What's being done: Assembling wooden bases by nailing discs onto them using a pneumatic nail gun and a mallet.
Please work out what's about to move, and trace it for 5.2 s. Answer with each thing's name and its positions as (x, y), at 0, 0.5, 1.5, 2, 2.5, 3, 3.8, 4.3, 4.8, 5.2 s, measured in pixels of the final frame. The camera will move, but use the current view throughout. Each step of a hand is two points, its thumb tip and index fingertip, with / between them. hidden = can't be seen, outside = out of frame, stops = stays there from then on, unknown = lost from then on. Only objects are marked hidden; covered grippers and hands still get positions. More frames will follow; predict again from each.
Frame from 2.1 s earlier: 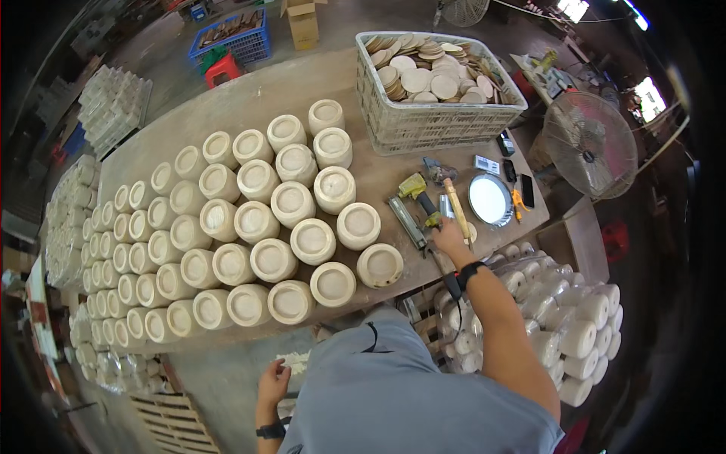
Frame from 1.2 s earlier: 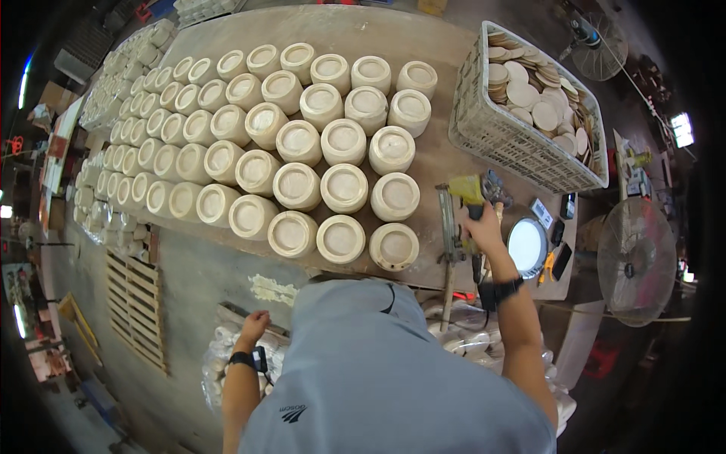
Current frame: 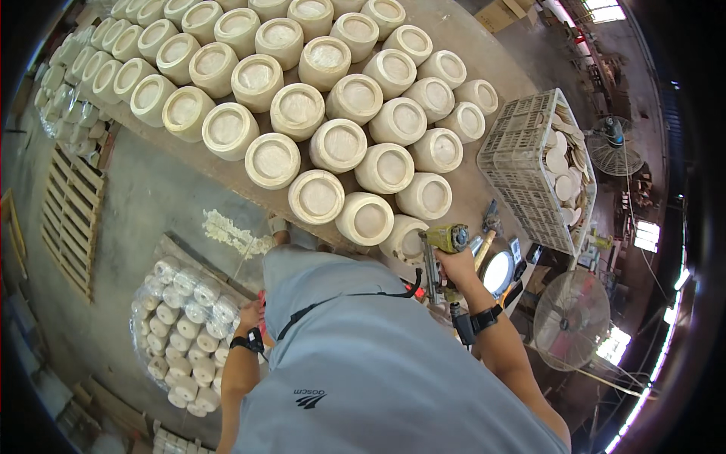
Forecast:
yellow-green pneumatic nail gun: (444, 250) (442, 271) (428, 249) (404, 216) (391, 234) (404, 240) (455, 199) (449, 220) (442, 223) (472, 159)
left hand: (263, 303)/(266, 301) (245, 279)/(248, 280) (255, 286)/(259, 286) (269, 296)/(272, 298) (258, 291)/(265, 294) (253, 280)/(254, 280) (239, 277)/(241, 281) (242, 270)/(243, 273) (246, 255)/(249, 263) (246, 259)/(247, 264)
right hand: (436, 251)/(437, 249) (437, 273)/(441, 259) (422, 255)/(424, 241) (395, 219)/(404, 210) (386, 240)/(393, 227) (407, 254)/(411, 240) (448, 204)/(453, 210) (442, 225)/(447, 220) (435, 234)/(439, 227) (463, 168)/(467, 176)

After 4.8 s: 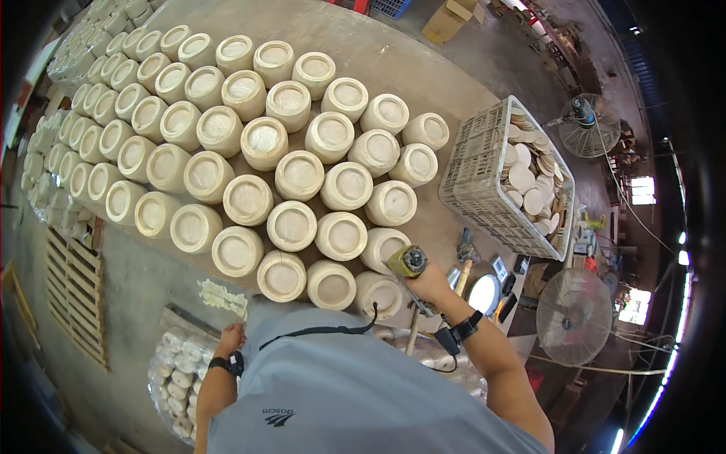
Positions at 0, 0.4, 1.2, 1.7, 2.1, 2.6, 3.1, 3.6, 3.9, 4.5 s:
yellow-green pneumatic nail gun: (408, 271) (428, 201) (415, 215) (380, 231) (376, 233) (369, 244) (385, 168) (381, 185) (373, 192) (502, 275)
left hand: (240, 322)/(244, 328) (241, 325)/(242, 329) (247, 344)/(245, 342) (256, 344)/(252, 338) (261, 351)/(258, 341) (259, 344)/(257, 337) (261, 367)/(259, 362) (259, 370)/(257, 366) (253, 364)/(251, 361) (219, 345)/(220, 341)
right hand: (406, 280)/(410, 271) (423, 210)/(429, 215) (409, 223)/(418, 222) (375, 239)/(384, 232) (367, 240)/(377, 231) (366, 253)/(376, 243) (380, 180)/(390, 185) (374, 193)/(379, 190) (368, 200)/(378, 203) (494, 287)/(499, 274)

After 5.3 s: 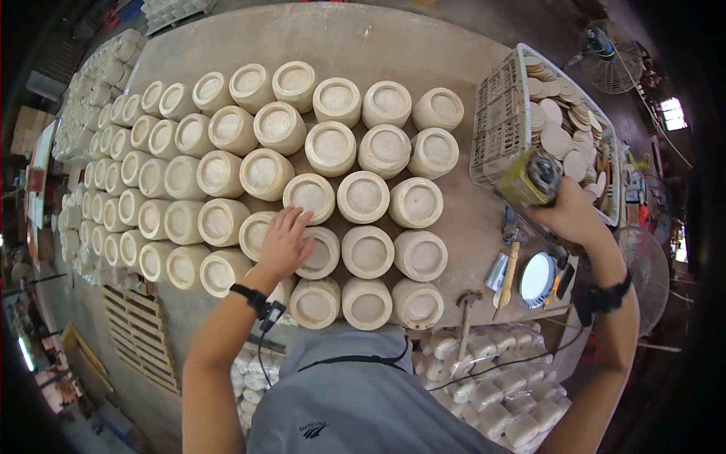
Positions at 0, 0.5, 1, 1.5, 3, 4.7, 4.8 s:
yellow-green pneumatic nail gun: (531, 191) (478, 160) (473, 162) (466, 149) (468, 97) (423, 89) (421, 89)
left hand: (309, 242)/(310, 216) (324, 236)/(310, 202) (322, 242)/(310, 206) unknown
right hand: (533, 213)/(532, 191) (470, 166)/(477, 173) (465, 166)/(469, 170) (460, 155)/(470, 158) (462, 104)/(471, 111) (420, 98)/(433, 107) (412, 96)/(427, 105)

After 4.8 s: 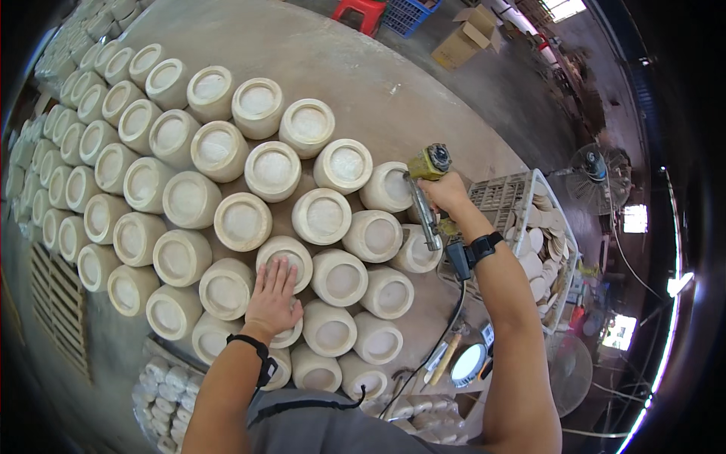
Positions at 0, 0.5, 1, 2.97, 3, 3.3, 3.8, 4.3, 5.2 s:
yellow-green pneumatic nail gun: (429, 176) (426, 180) (417, 190) (427, 329) stops
wooden-handled mallet: (453, 344) (453, 344) (453, 344) (442, 329) (440, 328) (455, 335) (425, 259) (404, 248) (390, 248)
right hand: (420, 183)/(429, 196) (419, 185)/(426, 202) (411, 200)/(424, 214) (430, 341)/(442, 332) (429, 341)/(439, 331) (445, 349)/(448, 345) (409, 304)/(422, 281) (400, 292)/(414, 266) (392, 288)/(404, 263)

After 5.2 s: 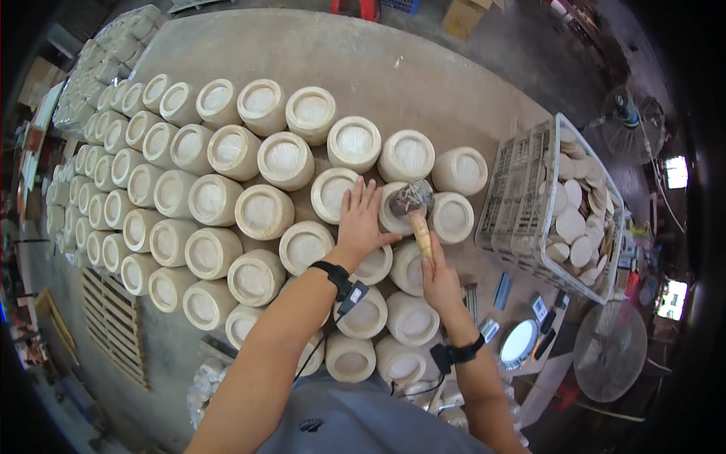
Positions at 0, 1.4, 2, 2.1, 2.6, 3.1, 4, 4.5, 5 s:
yellow-green pneumatic nail gun: (470, 301) (470, 301) (470, 301) (470, 301) (470, 301) (470, 301) (470, 301) (470, 301) (455, 303)
wooden-handled mallet: (417, 220) (421, 216) (423, 220) (416, 221) (454, 244) (487, 295) (368, 205) (381, 286) (230, 282)
left hand: (396, 237)/(378, 187) (391, 240)/(373, 191) (392, 233)/(375, 184) (389, 238)/(371, 190) (390, 230)/(375, 184) (355, 229)/(338, 195) (307, 307)/(296, 277) (347, 339)/(346, 312) (240, 299)/(237, 290)
right hand: (424, 262)/(434, 234) (426, 264)/(438, 236) (424, 261)/(436, 233) (419, 266)/(428, 239) (451, 281)/(465, 257) (478, 328)/(488, 316) (392, 249)/(393, 218) (399, 335)/(402, 311) (442, 301)/(458, 285)

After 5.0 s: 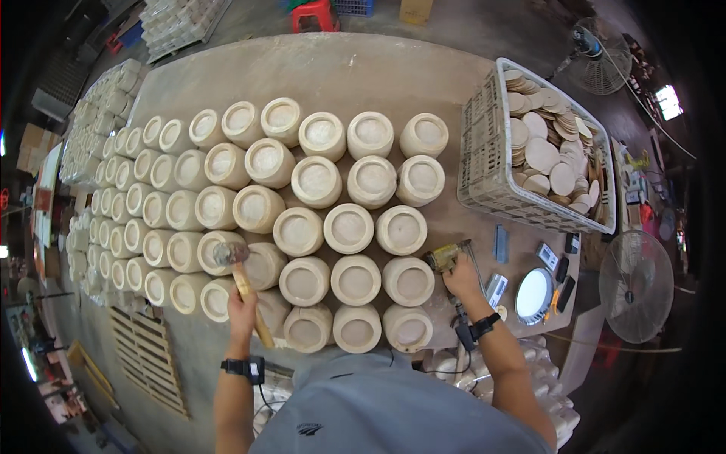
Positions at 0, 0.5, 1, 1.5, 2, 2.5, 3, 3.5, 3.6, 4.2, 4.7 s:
yellow-green pneumatic nail gun: (453, 264) (455, 264) (520, 281) (536, 286) (432, 152) (397, 123) (402, 162) (400, 161) (399, 174) (396, 179) (366, 135)
wooden-handled mallet: (239, 277) (217, 275) stops
left hand: (251, 293)/(248, 286) (227, 293)/(212, 281) (282, 351)/(269, 325) (290, 436)/(290, 418) (271, 439)/(268, 426) (284, 293)/(265, 268) (283, 297)/(269, 267) unknown
right hand: (444, 268)/(456, 249) (447, 283)/(467, 253) (512, 295)/(519, 282) (531, 310)/(532, 299) (433, 164)/(438, 162) (398, 134)/(407, 137) (403, 172)/(415, 177) (400, 172)/(413, 178) (400, 186)/(407, 187) (396, 190)/(411, 191) (372, 148)/(383, 152)

